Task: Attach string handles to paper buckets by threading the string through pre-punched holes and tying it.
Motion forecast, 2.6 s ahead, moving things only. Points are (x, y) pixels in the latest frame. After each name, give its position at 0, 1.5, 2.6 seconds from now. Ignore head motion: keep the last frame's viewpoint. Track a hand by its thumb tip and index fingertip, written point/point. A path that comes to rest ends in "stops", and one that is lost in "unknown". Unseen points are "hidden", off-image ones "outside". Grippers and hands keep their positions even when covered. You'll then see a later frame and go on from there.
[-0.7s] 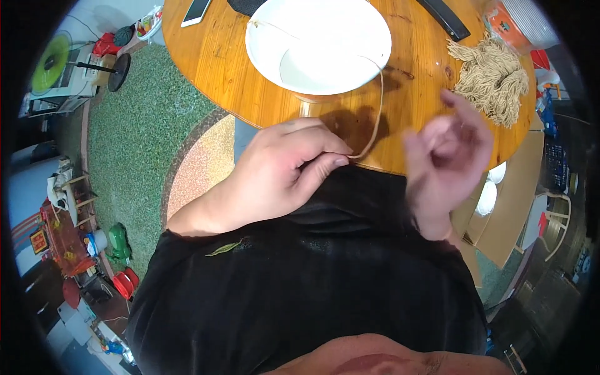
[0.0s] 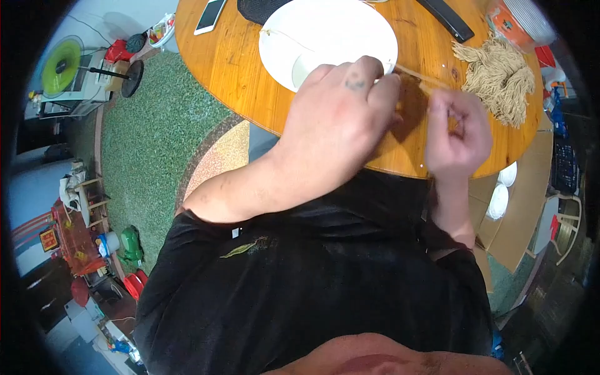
tan string: (419, 77) (374, 96) (384, 99)
white-lined paper bucket: (328, 44) (340, 81) (342, 79)
left hand: (383, 114)/(394, 81) (342, 81)/(356, 66) (360, 83)/(364, 82)
right hand: (435, 99)/(438, 96) (361, 104)/(366, 98) (419, 97)/(424, 109)

